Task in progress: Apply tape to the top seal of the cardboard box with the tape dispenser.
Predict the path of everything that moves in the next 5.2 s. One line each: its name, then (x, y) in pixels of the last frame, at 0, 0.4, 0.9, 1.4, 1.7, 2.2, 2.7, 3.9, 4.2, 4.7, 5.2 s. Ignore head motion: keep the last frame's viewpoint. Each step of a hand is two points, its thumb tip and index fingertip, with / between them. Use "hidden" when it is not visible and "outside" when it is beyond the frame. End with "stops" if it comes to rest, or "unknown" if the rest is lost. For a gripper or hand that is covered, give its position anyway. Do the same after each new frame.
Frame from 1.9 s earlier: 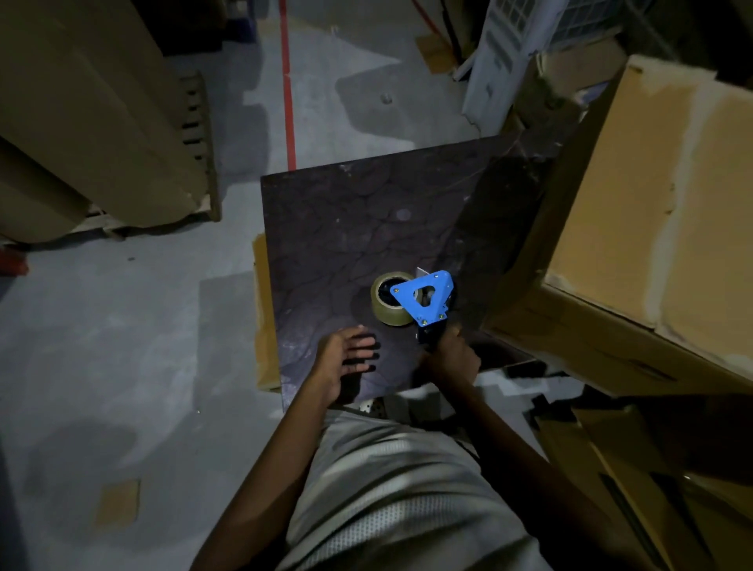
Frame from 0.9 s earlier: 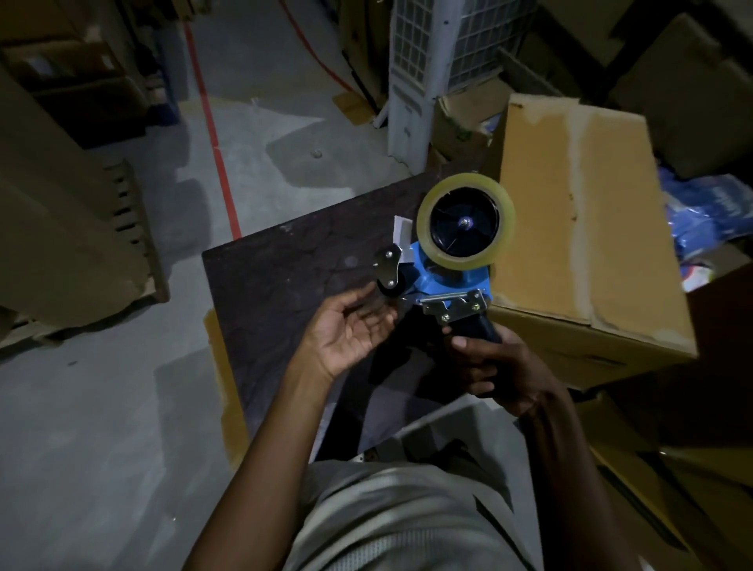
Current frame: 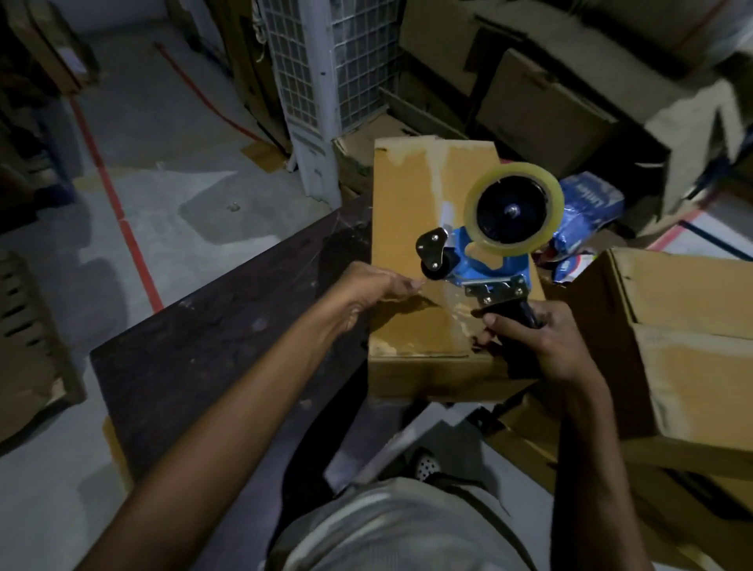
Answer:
blue tape dispenser with clear tape roll: (492, 257) (493, 243) (429, 249) (294, 300) (266, 303) (303, 336) (301, 343) (283, 299) (253, 249) (238, 228) (237, 233)
long brown cardboard box: (445, 250) (444, 251) (401, 258) (288, 305) (291, 299) stops
left hand: (419, 287)/(413, 286) (424, 254)/(415, 263) (358, 276)/(362, 278) (228, 361)/(231, 361) (187, 363)/(196, 357) (204, 341)/(199, 342) (205, 334)/(204, 337) (171, 191)/(161, 199) (180, 172)/(167, 179) (186, 186)/(176, 191) (195, 206)/(176, 210)
right hand: (493, 320)/(492, 327) (504, 304)/(505, 307) (446, 305)/(446, 310) (332, 351)/(339, 351) (306, 363)/(317, 364) (295, 404)/(299, 379) (314, 413)/(304, 398) (289, 366)/(311, 370) (259, 307)/(280, 313) (250, 284)/(257, 288) (248, 283)/(250, 287)

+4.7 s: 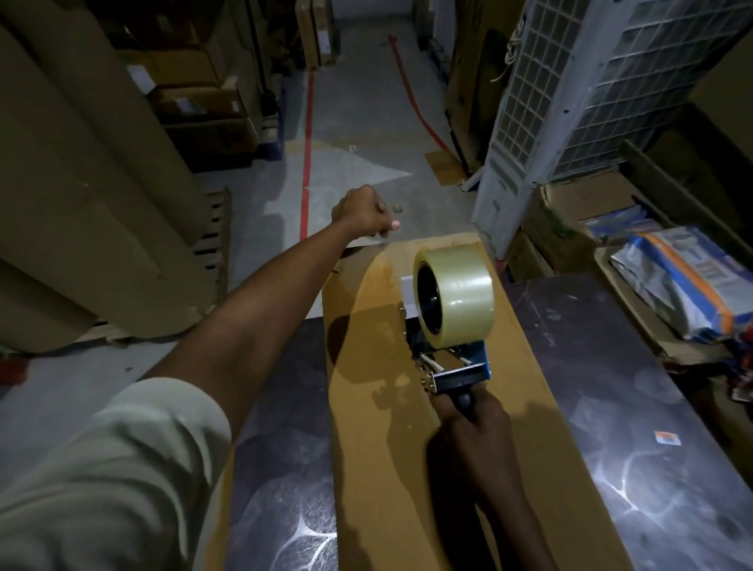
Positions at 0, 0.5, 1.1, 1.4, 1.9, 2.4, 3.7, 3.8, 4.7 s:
blue tape dispenser with clear tape roll: (451, 326) (444, 327) (443, 330) (449, 358) (465, 410) (470, 413) (482, 475) (498, 517) (496, 527)
left hand: (398, 227)/(386, 229) (395, 247)/(374, 240) (404, 234)/(376, 260) (402, 236)/(376, 259) (406, 262)/(404, 250) (410, 353)/(431, 326) (404, 363)/(425, 336) (405, 363)/(426, 336) (424, 474)/(442, 451)
right hand: (438, 403)/(446, 417) (433, 397)/(433, 403) (434, 397)/(447, 422) (438, 427)/(455, 461) (454, 491)/(451, 513) (450, 489)/(445, 509) outside outside outside

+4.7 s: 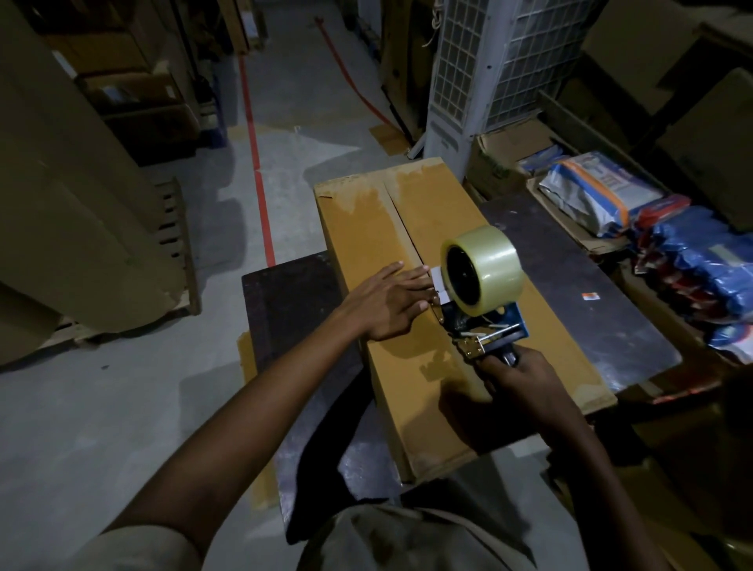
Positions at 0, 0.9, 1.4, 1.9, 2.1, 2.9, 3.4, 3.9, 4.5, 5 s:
blue tape dispenser with clear tape roll: (479, 299) (540, 382) (541, 385) (543, 389) (553, 411) (597, 491) (600, 521) (600, 502) outside outside
left hand: (425, 300)/(434, 294) (444, 332)/(459, 310) (477, 398)/(473, 345) (470, 458)/(469, 357) (476, 464)/(473, 363) (502, 463)/(514, 401) (511, 453)/(526, 403) (512, 446)/(530, 407) (558, 452)/(531, 401) (451, 410)/(403, 365)
right hand: (482, 363)/(496, 382) (543, 458)/(556, 481) (540, 461)/(553, 489) (544, 466)/(564, 500) (558, 490)/(573, 524) outside outside outside outside outside

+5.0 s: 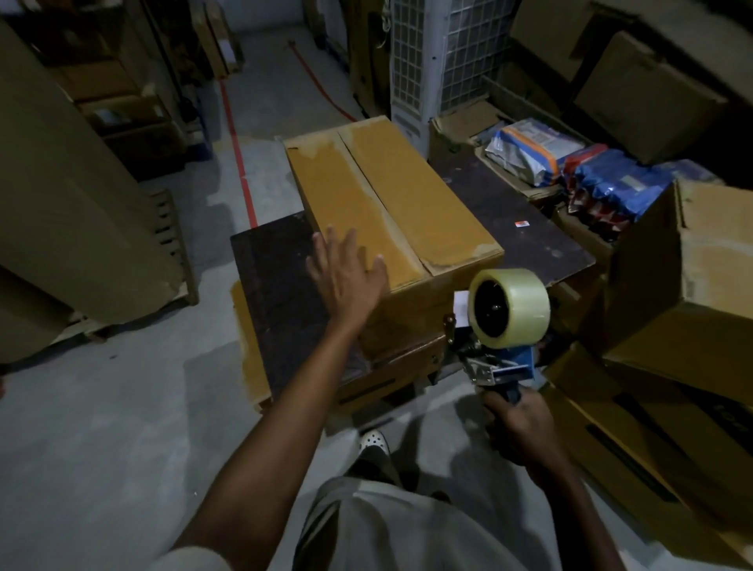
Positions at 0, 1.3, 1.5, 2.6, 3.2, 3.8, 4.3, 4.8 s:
blue tape dispenser with clear tape roll: (501, 336) (579, 345) (585, 349) (585, 354) (568, 316) (528, 249) (520, 237) (511, 238)
long brown cardboard box: (386, 212) (348, 250) stops
left hand: (377, 256)/(342, 232) (488, 277)/(511, 315) (514, 292)/(529, 338) (492, 302)/(494, 306) (471, 208)/(468, 212) (486, 156)/(478, 151) (475, 178)/(472, 173) (475, 172)/(471, 177)
right hand: (478, 392)/(484, 414) (537, 395)/(527, 424) (542, 404)/(543, 433) (553, 420)/(559, 435) (543, 358)/(556, 389) (510, 292)/(518, 314) (501, 283)/(504, 298) (488, 270)/(493, 297)

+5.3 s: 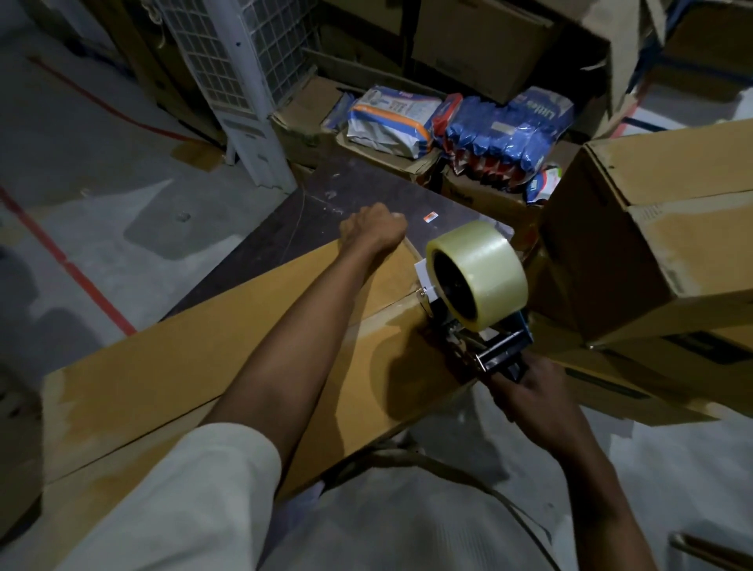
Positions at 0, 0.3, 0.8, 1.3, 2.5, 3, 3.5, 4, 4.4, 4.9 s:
blue tape dispenser with clear tape roll: (476, 301) (496, 314) (497, 314) (532, 352) (574, 414) (624, 450) (581, 430) (618, 452) (515, 502) (409, 536)
long brown cardboard box: (259, 383) (259, 383) (259, 383) (259, 383) (259, 383) (259, 383) (259, 383) (259, 383) (280, 363) (330, 335)
left hand: (397, 212)/(381, 217) (411, 215)/(401, 212) (443, 253)/(429, 242) (434, 250)/(433, 248) (435, 255)/(437, 252) (434, 253)/(427, 250) (493, 350)/(468, 339) (494, 374)/(497, 354) outside (184, 559)/outside
right hand: (483, 370)/(496, 391) (491, 379)/(507, 403) (491, 379)/(507, 406) (529, 437)/(543, 459) (577, 510)/(579, 514) (615, 532)/(633, 551) (590, 512)/(604, 516) (617, 558)/(642, 569) outside outside

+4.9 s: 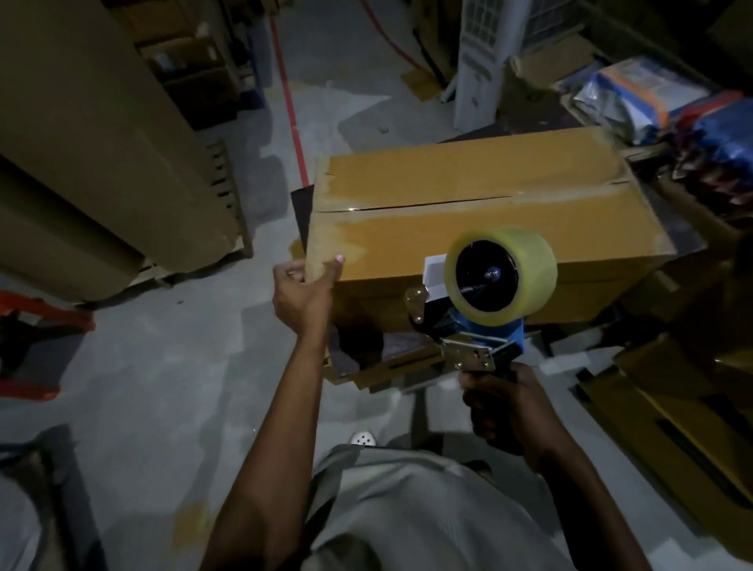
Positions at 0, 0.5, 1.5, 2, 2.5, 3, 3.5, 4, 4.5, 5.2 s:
blue tape dispenser with clear tape roll: (485, 308) (513, 310) (567, 340) (615, 355) (553, 358) (472, 273) (442, 275) (454, 277) (420, 261) (442, 246)
long brown cardboard box: (482, 210) (545, 205) (552, 201) stops
left hand: (343, 256)/(310, 265) (407, 264)/(405, 288) (479, 343)/(491, 366) (521, 346)/(529, 366) (456, 351)/(472, 359) (394, 243)/(393, 243) (382, 155)/(368, 159) (400, 165)/(388, 165) (396, 149)/(385, 150) (388, 144)/(380, 146)
right hand: (463, 381)/(482, 388) (460, 372)/(472, 380) (512, 417)/(528, 425) (573, 452)/(587, 448) (530, 439)/(554, 453) (460, 344)/(477, 361) (420, 334)/(437, 347) (398, 330)/(410, 335) (400, 314)/(411, 321) (431, 305)/(430, 300)

